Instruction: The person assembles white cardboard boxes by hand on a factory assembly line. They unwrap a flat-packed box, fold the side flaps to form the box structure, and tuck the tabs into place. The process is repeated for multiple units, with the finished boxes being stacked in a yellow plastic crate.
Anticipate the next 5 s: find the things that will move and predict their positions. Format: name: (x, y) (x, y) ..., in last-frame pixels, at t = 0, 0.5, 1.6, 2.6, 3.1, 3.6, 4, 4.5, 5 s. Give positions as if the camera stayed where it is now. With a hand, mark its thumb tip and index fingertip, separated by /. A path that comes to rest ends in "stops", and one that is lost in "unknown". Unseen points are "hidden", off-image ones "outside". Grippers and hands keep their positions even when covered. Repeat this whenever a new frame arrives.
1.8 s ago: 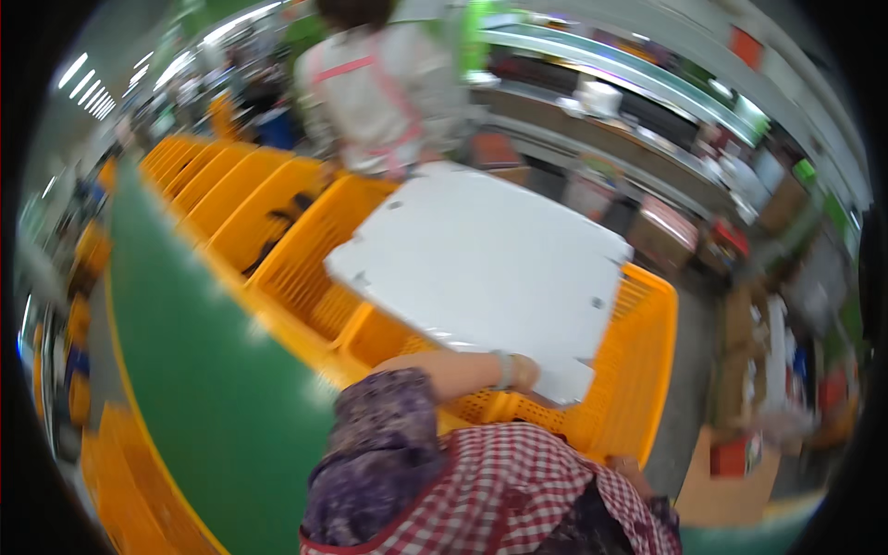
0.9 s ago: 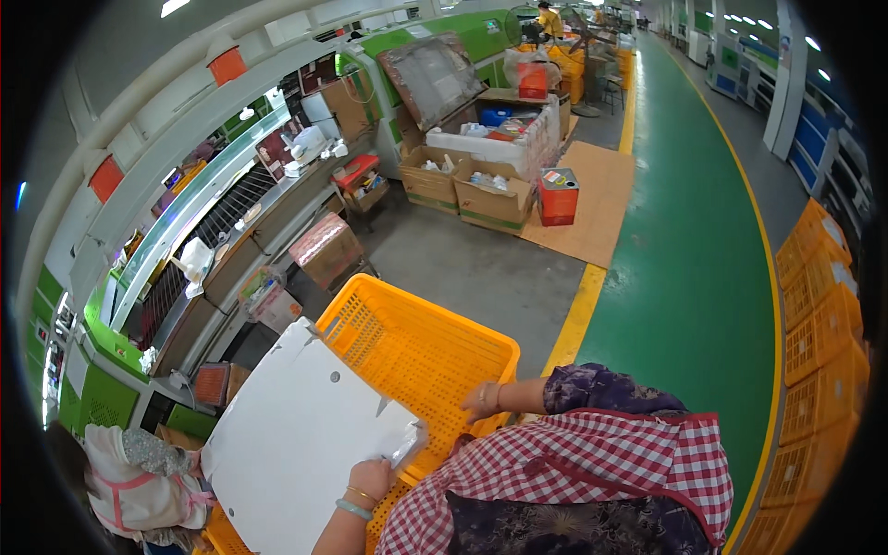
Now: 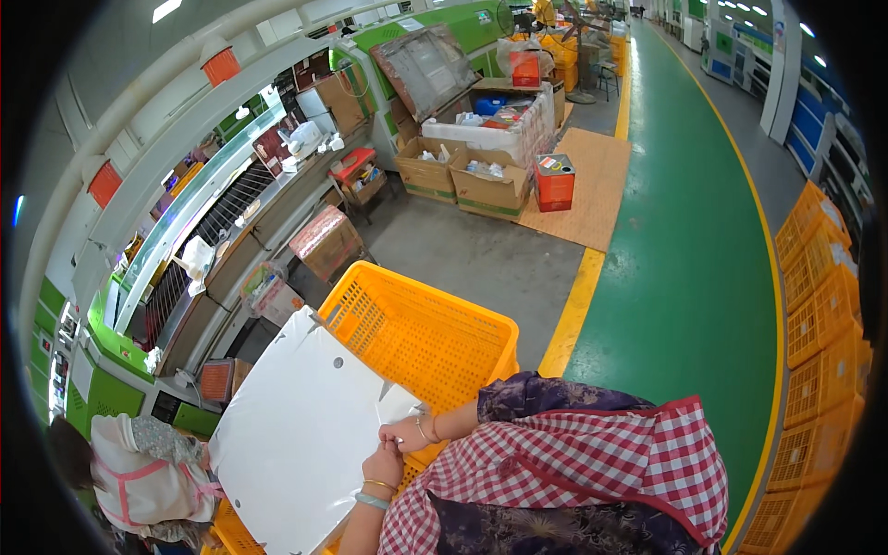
clear plastic wrap: (305, 438) (312, 441) (306, 446) (304, 459) (302, 459) (301, 463) stops
left hand: (399, 452)/(393, 447) (410, 460)/(401, 461) (395, 485)/(390, 493) (390, 451)/(374, 445) (383, 440)/(379, 442) (362, 458)/(355, 450) (346, 449)/(348, 444) (366, 436)/(351, 430) (369, 438)/(367, 435)
right hand: (397, 450)/(385, 442) (410, 461)/(392, 456) (408, 474)/(406, 469) (419, 461)/(423, 455) (400, 451)/(385, 435) (404, 430)/(387, 427) (393, 414)/(380, 416) (391, 423)/(362, 418) (378, 422)/(354, 425)

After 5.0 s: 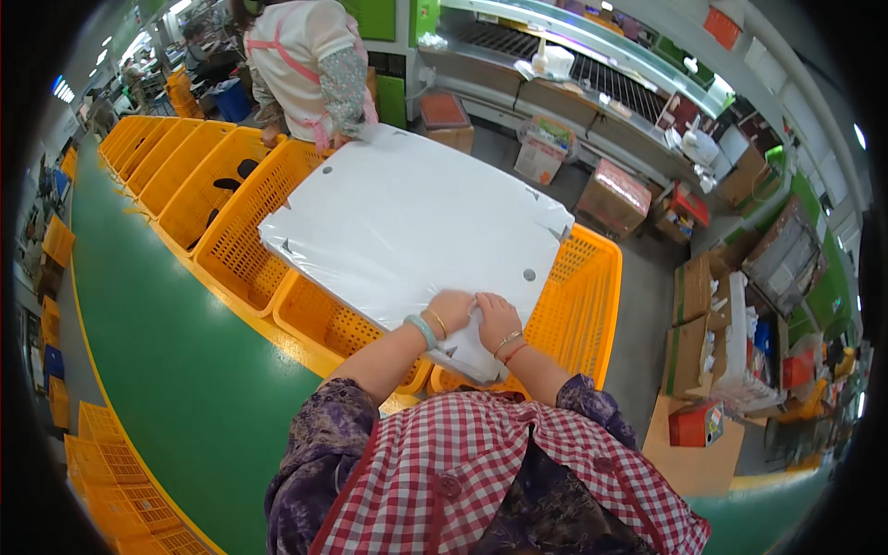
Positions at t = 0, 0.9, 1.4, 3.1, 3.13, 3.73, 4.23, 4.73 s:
clear plastic wrap: (416, 236) (422, 253) (421, 266) (447, 239) (448, 241) (449, 239) (447, 240) (440, 257)
left hand: (466, 313)/(467, 309) (451, 383)/(440, 394) (333, 341)/(334, 355) (462, 277)/(443, 274) (460, 281)/(441, 279) (450, 312)/(431, 319) (434, 314)/(417, 320) (355, 264)/(356, 272)
right hand: (486, 320)/(478, 296) (491, 335)/(491, 335) (514, 340)/(513, 343) (498, 343)/(497, 344) (497, 342)/(496, 343) (457, 318)/(457, 308) (455, 327)/(465, 330) (537, 339)/(537, 351)

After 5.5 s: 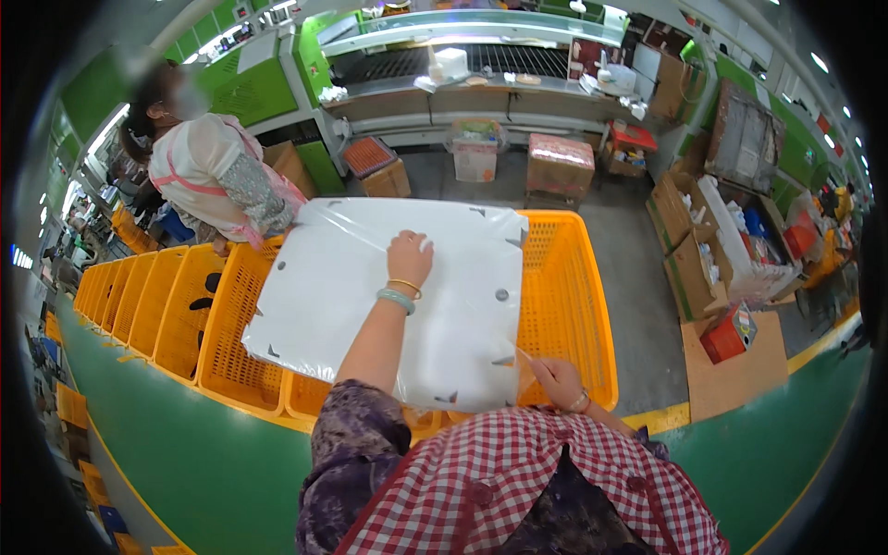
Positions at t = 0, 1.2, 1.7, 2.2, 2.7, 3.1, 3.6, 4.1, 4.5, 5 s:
clear plastic wrap: (395, 294) (432, 272) (437, 278) (440, 287) (366, 267) (352, 269) (351, 269) (348, 274) (339, 282) (341, 281)
left hand: (433, 243)/(428, 237) (425, 221)/(425, 222) (419, 238)/(417, 237) (430, 291)/(427, 288) (368, 254)/(374, 258) (359, 263)/(363, 266) (357, 272)/(360, 280) (353, 285)/(352, 290) (362, 310)/(358, 318) (353, 292)/(356, 316)
right hand: (536, 364)/(540, 377) (530, 373)/(529, 385) (523, 369)/(522, 384) (510, 383)/(514, 391) (545, 395)/(546, 398) (591, 399)/(592, 402) (629, 295)/(628, 303) (564, 217)/(565, 224) (503, 169)/(504, 172) (431, 151)/(431, 155)

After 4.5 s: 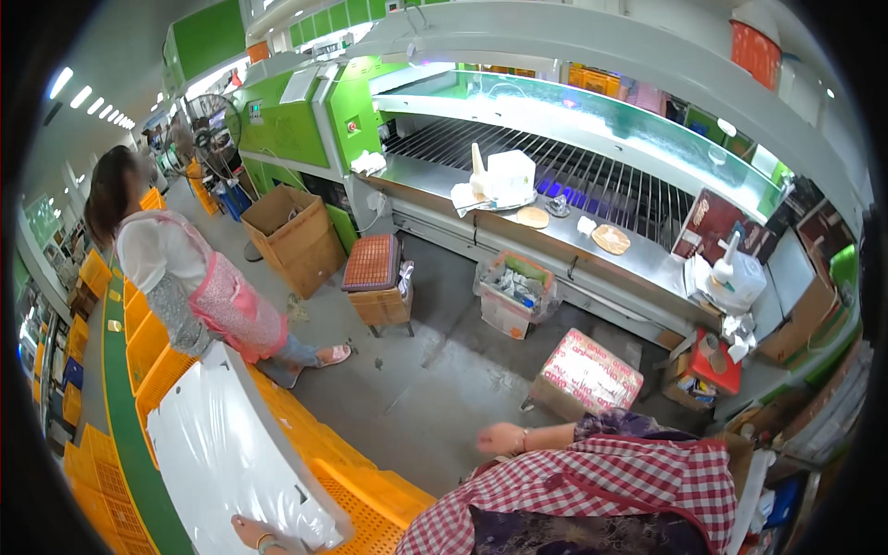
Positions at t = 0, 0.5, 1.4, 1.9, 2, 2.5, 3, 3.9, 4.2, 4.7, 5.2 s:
clear plastic wrap: (229, 465) (233, 463) (213, 475) (211, 476) (218, 475) (214, 465) (212, 460) (214, 470) (221, 468) (220, 448) (214, 444)
left hand: (236, 513)/(235, 511) (234, 490)/(236, 504) (227, 492)/(241, 498) (254, 495)/(262, 504) (249, 490)/(249, 501) (250, 469)/(261, 485) (249, 476)/(263, 486) (290, 487)/(271, 493) (296, 469)/(286, 481) (300, 454)/(302, 475) (297, 466)/(297, 480)
right hand: (480, 440)/(483, 438) (378, 379)/(377, 382) (232, 487)/(212, 488) (186, 448)/(184, 449) (211, 458)/(208, 465) (253, 453)/(235, 459) (257, 472)/(234, 477) (257, 454)/(255, 463) (270, 450)/(271, 452) (295, 454)/(288, 454) (293, 457)/(290, 455)

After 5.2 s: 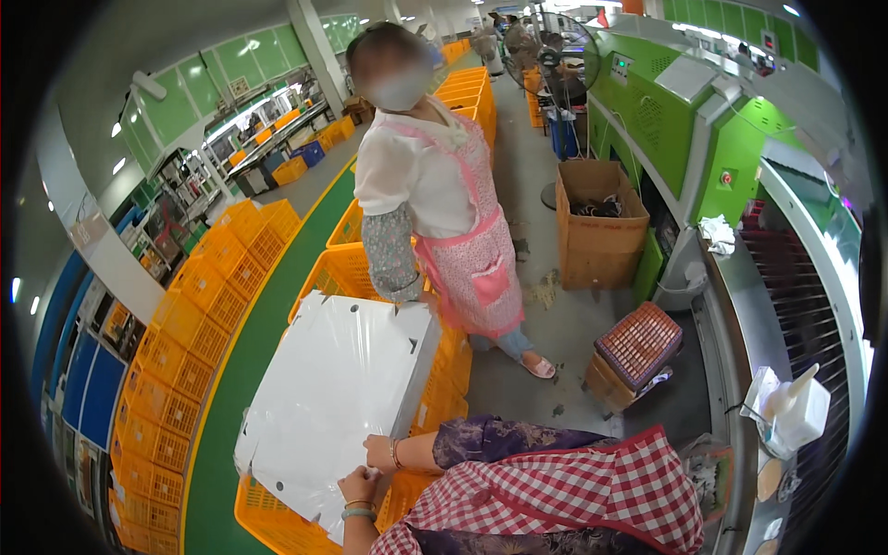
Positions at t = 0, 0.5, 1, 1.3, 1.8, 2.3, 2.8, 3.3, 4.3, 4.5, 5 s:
clear plastic wrap: (333, 400) (337, 400) (330, 403) (329, 402) (320, 411) (298, 445) (308, 441) (316, 418) (318, 414) (325, 410) (324, 404)
left hand: (381, 475)/(370, 480) (381, 482)/(369, 486) (396, 476)/(391, 481) (408, 477)/(402, 478) (401, 486)/(399, 493) outside (361, 552)/(355, 552) (351, 528)/(357, 524) (287, 492)/(284, 490) (281, 488)/(286, 488) (270, 488)/(264, 490)
right hand: (383, 474)/(384, 468) (396, 483)/(391, 481) (397, 474)/(392, 469) (374, 449)/(368, 442) (360, 455)/(349, 433) (369, 447)/(355, 427) (375, 463)/(359, 450) (375, 496)/(359, 484) stops

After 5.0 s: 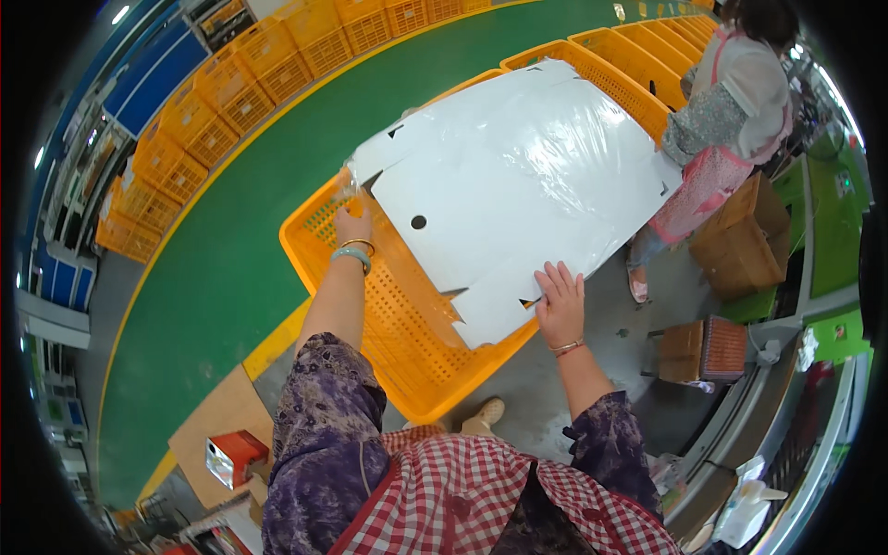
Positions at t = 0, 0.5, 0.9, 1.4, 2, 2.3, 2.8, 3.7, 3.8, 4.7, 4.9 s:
clear plastic wrap: (527, 160) (508, 159) (509, 153) (524, 162) (518, 166) (540, 178) (553, 169) stops
flat white cardboard box blank: (516, 187) (516, 187) (516, 187) (516, 187) (516, 187) (516, 187) (516, 187) (540, 175) (541, 173) (540, 171) (517, 195)
left hand: (365, 207)/(350, 207) (357, 179)/(358, 159) (376, 197)/(375, 201) (427, 251)/(430, 257) (450, 285)/(470, 296) (460, 318)/(471, 317) (466, 321)/(480, 315) (481, 316)/(488, 303) (487, 299)/(496, 300) (506, 312)/(504, 320) (482, 345)/(481, 354)
right hand: (546, 299)/(540, 274) (562, 303)/(561, 276) (550, 300)/(562, 281) (553, 304)/(562, 281) (500, 354)/(504, 351) (505, 360)/(506, 355) (493, 324)/(501, 318) (525, 311)/(514, 311) (527, 304)/(516, 307) (533, 304)/(522, 313) (511, 339)/(499, 347)

